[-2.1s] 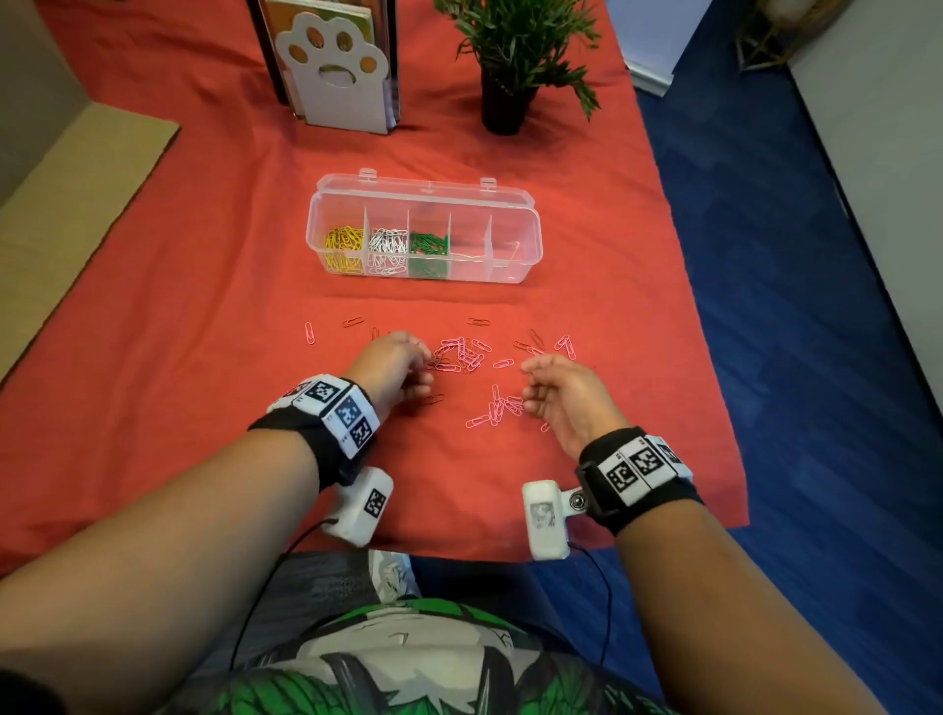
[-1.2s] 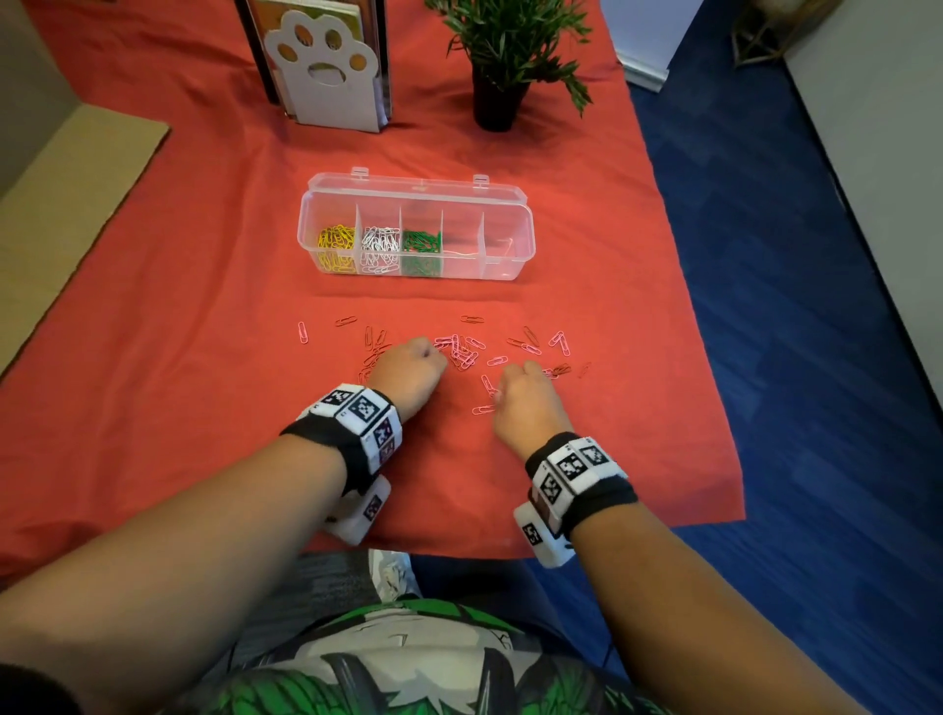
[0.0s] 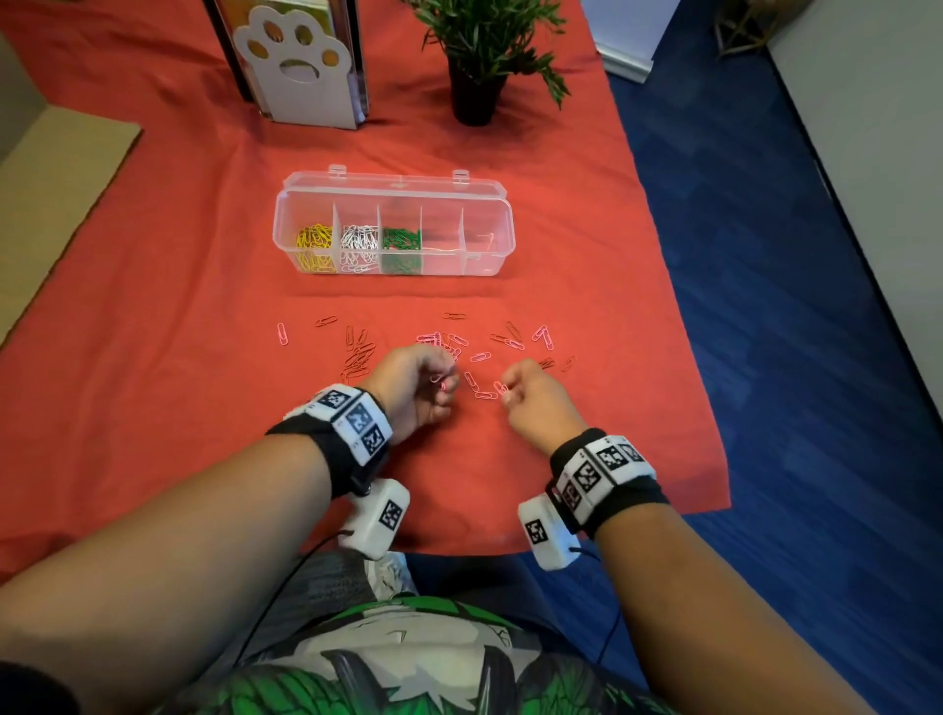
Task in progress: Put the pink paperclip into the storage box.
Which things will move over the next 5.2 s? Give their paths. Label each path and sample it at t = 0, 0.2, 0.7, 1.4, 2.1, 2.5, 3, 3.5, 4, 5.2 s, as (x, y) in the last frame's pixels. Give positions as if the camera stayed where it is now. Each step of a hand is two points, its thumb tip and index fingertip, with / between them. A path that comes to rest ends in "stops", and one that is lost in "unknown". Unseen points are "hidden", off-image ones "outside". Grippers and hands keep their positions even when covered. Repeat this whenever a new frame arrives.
bunch of pink paperclips: (439, 377) (446, 375) hidden hidden hidden (403, 352) (401, 357) (399, 363) hidden (402, 351)
bunch of pink paperclips: (502, 388) (521, 392) hidden hidden hidden (555, 344) hidden hidden hidden hidden
left hand: (448, 370)/(448, 371) (440, 348)/(453, 356) (469, 383)/(459, 378) (488, 327)/(479, 346) (472, 335)/(470, 344) (416, 315)/(432, 317) (427, 346)/(421, 338) (400, 346)/(409, 347) (428, 341)/(421, 346) (403, 325)/(434, 329)
right hand: (509, 392)/(500, 383) (516, 377)/(504, 369) (495, 403)/(494, 394) (563, 327)/(561, 328) (548, 334)/(548, 328) (545, 325)/(543, 316) (458, 363)/(458, 347) (477, 355)/(470, 347) (464, 353)/(462, 355) (472, 349)/(450, 346)

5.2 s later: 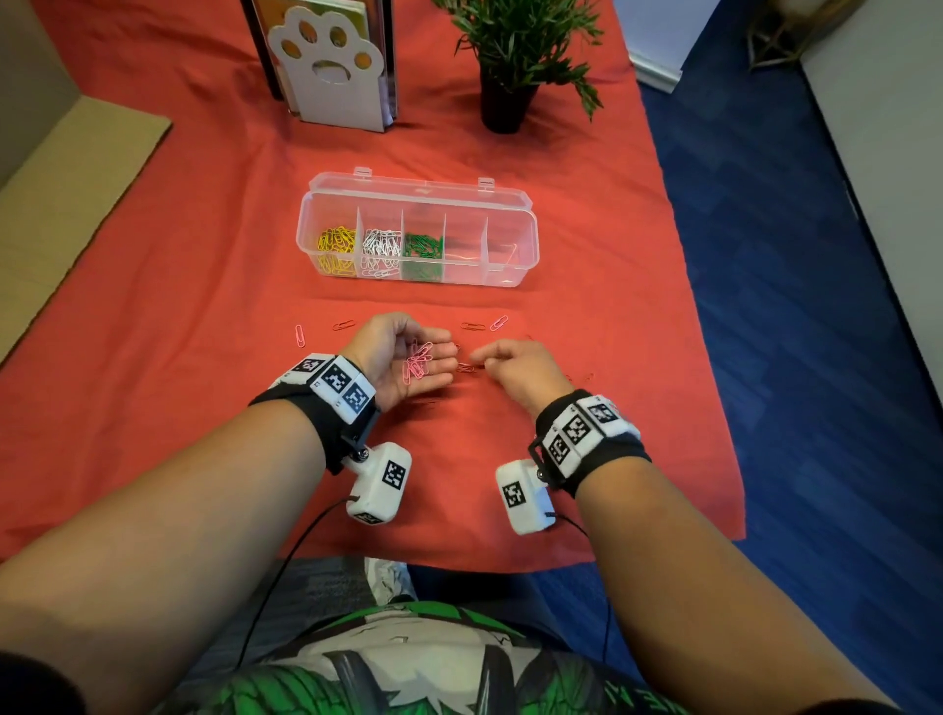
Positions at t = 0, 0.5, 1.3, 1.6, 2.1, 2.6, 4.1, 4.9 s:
bunch of pink paperclips: (418, 360) (429, 359) (445, 357) hidden hidden hidden hidden (440, 237)
bunch of pink paperclips: hidden hidden (525, 334) (520, 335) (513, 336) hidden (501, 354) (535, 326)
left hand: (422, 335)/(453, 341) (444, 343)/(437, 339) (447, 361)/(440, 354) (446, 370)/(455, 337) (443, 368)/(435, 363) (441, 341)/(445, 356) (312, 326)/(311, 343) (453, 215)/(452, 211)
right hand: (489, 361)/(467, 357) (484, 366)/(480, 363) (514, 316)/(512, 314) (506, 328)/(497, 312) (513, 338)/(498, 328) (555, 381)/(542, 383) (518, 321)/(484, 328) (535, 327)/(526, 298)

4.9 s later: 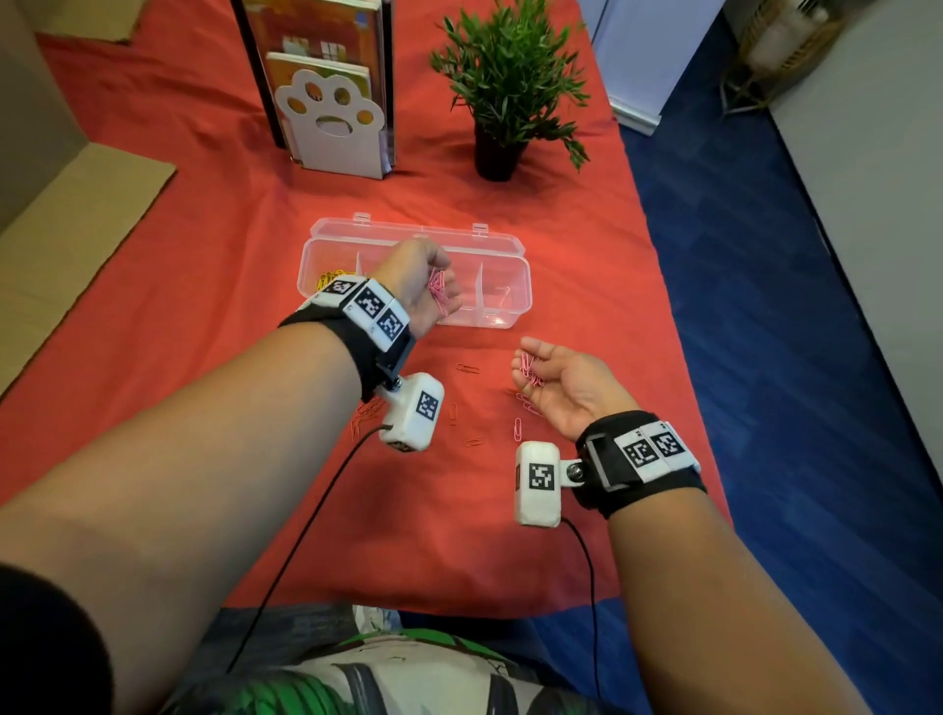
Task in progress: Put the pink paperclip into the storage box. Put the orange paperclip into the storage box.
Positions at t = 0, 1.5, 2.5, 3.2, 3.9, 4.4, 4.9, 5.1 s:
bunch of pink paperclips: (438, 284) (459, 300) stops
left hand: (451, 267)/(450, 264) (489, 364)/(499, 346) (476, 381)/(495, 375) (541, 461)/(532, 454) (469, 365)/(464, 377) (464, 276)/(454, 292) (442, 247)/(453, 252) (402, 271)/(427, 264)
right hand: (529, 371)/(520, 344) (516, 425)/(529, 421) (539, 394)/(536, 389) (586, 400)/(570, 383) (551, 354)/(541, 350) (554, 404)/(553, 399) (516, 312)/(520, 314) (482, 272)/(476, 281)

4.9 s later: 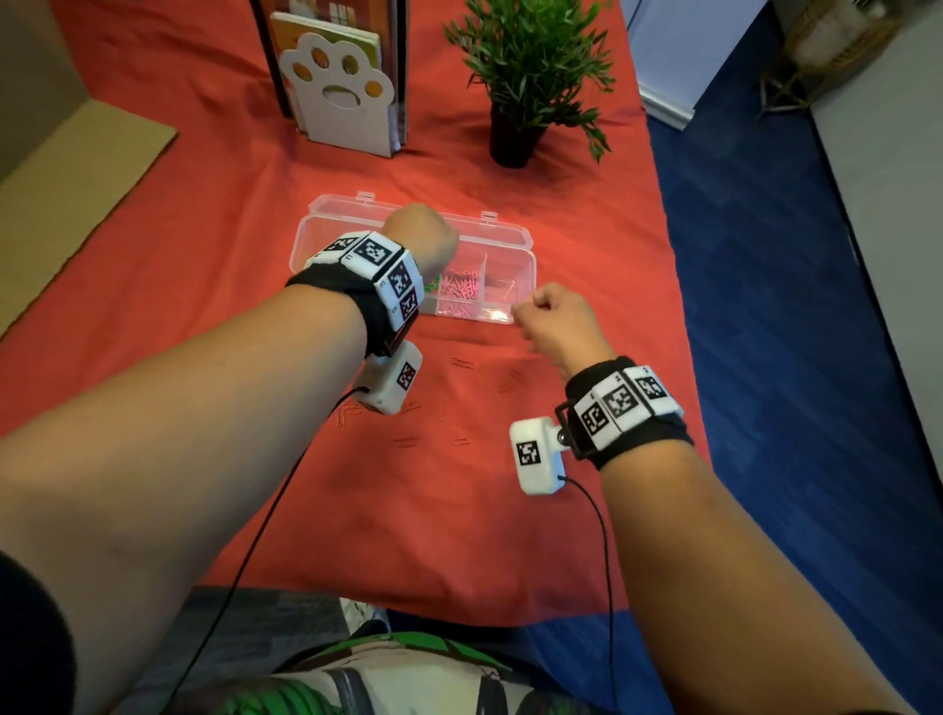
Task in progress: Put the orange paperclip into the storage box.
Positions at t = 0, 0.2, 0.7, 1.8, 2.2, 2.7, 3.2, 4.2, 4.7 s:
left hand: (443, 234)/(454, 240) (398, 256)/(425, 251) (337, 381)/(337, 377) (317, 362)/(333, 352) (370, 412)/(360, 361) (344, 374)/(356, 379) (367, 375)/(356, 366) (315, 331)/(328, 362) (347, 392)/(343, 400)
right hand: (516, 308)/(520, 312) (483, 264)/(476, 273) (463, 362)/(450, 364) (427, 393)/(416, 389) (382, 411)/(408, 382) (432, 400)/(417, 401) (420, 413)/(436, 392) (418, 441)/(410, 422) (408, 396)/(401, 395)

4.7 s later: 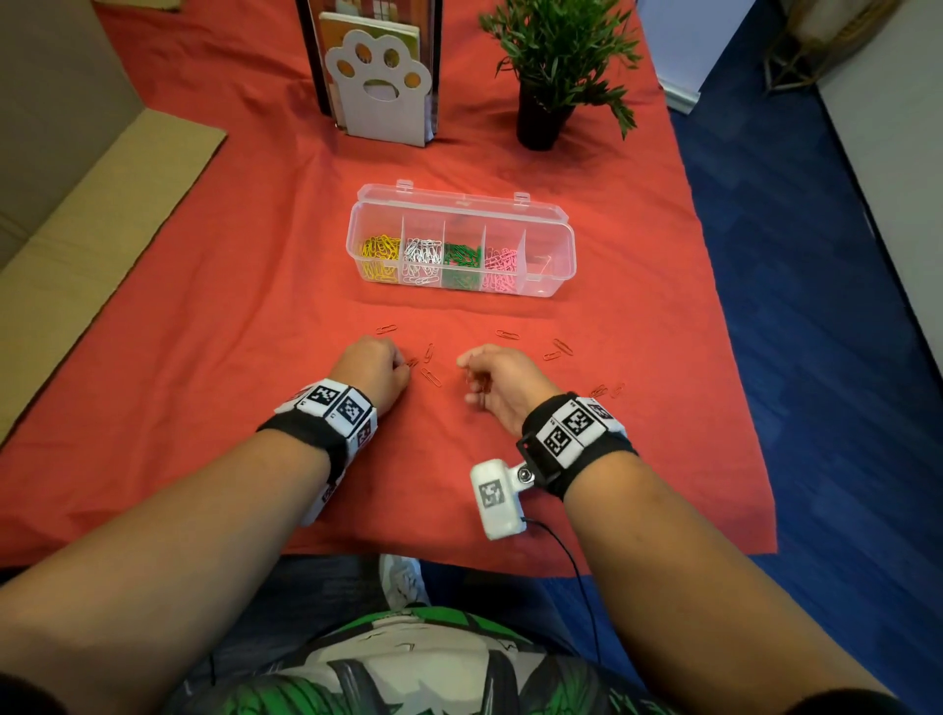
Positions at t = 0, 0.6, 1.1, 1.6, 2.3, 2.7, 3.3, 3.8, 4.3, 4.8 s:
bunch of orange paperclips: hidden (364, 349) (380, 344) (395, 338) hidden hidden hidden hidden hidden hidden
bunch of orange paperclips: hidden hidden (501, 349) (524, 341) hidden hidden hidden (592, 362) hidden hidden
left hand: (405, 363)/(401, 372) (369, 306)/(370, 327) (399, 356)/(384, 352) (397, 314)/(404, 314) (393, 327)/(387, 330) (420, 342)/(422, 340) (435, 340)/(420, 343) (437, 339)/(433, 356) (510, 358)/(491, 377) (508, 409)/(500, 404)
right hand: (464, 364)/(459, 361) (440, 373)/(438, 357) (503, 342)/(506, 338) (523, 335)/(511, 324) (509, 343)/(515, 331) (521, 363)/(519, 340) (529, 368)/(520, 357) (597, 342)/(590, 337) (553, 353)/(567, 337) (570, 344)/(572, 348)

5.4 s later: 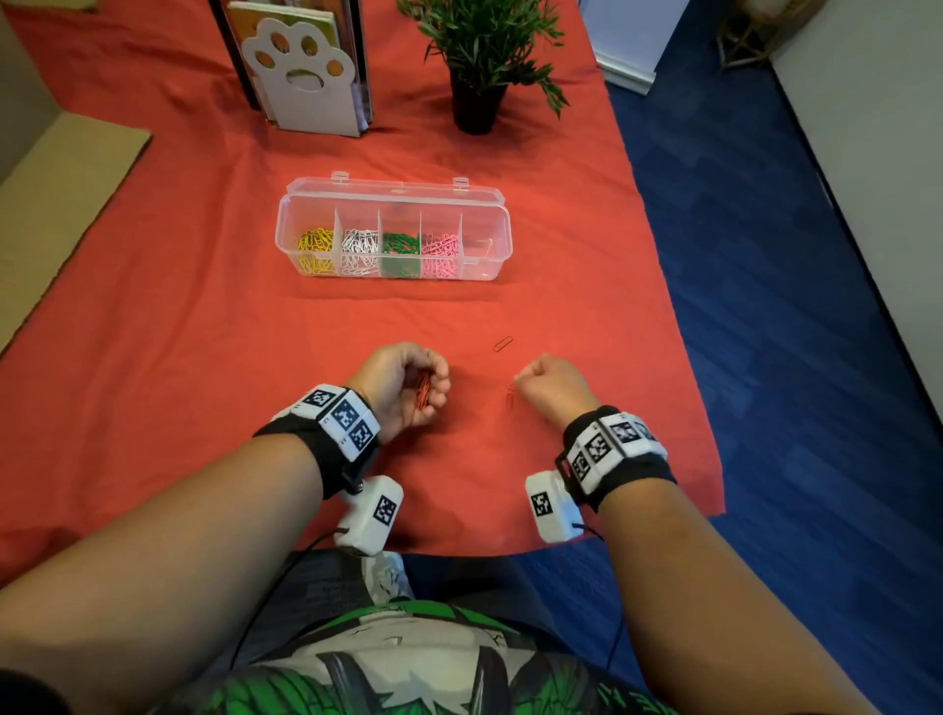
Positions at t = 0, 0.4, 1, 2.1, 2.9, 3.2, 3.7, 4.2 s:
bunch of orange paperclips: (423, 389) (435, 385) (453, 379) (490, 354) hidden hidden hidden (480, 242)
bunch of orange paperclips: hidden hidden (578, 377) (586, 365) (579, 344) (577, 336) (552, 323) hidden
left hand: (432, 366)/(444, 372) (438, 404)/(413, 406) (468, 345)/(477, 355) (499, 334)/(510, 339) (513, 395)/(500, 380) (492, 377)/(484, 380) (485, 206)/(484, 212) (462, 208)/(476, 186)
right hand: (516, 378)/(518, 382) (519, 393)/(525, 378) (576, 351)/(568, 354) (587, 343)/(580, 343) (558, 357)/(549, 367) (571, 319)/(571, 325) (544, 308)/(542, 304) (517, 229)/(508, 232)

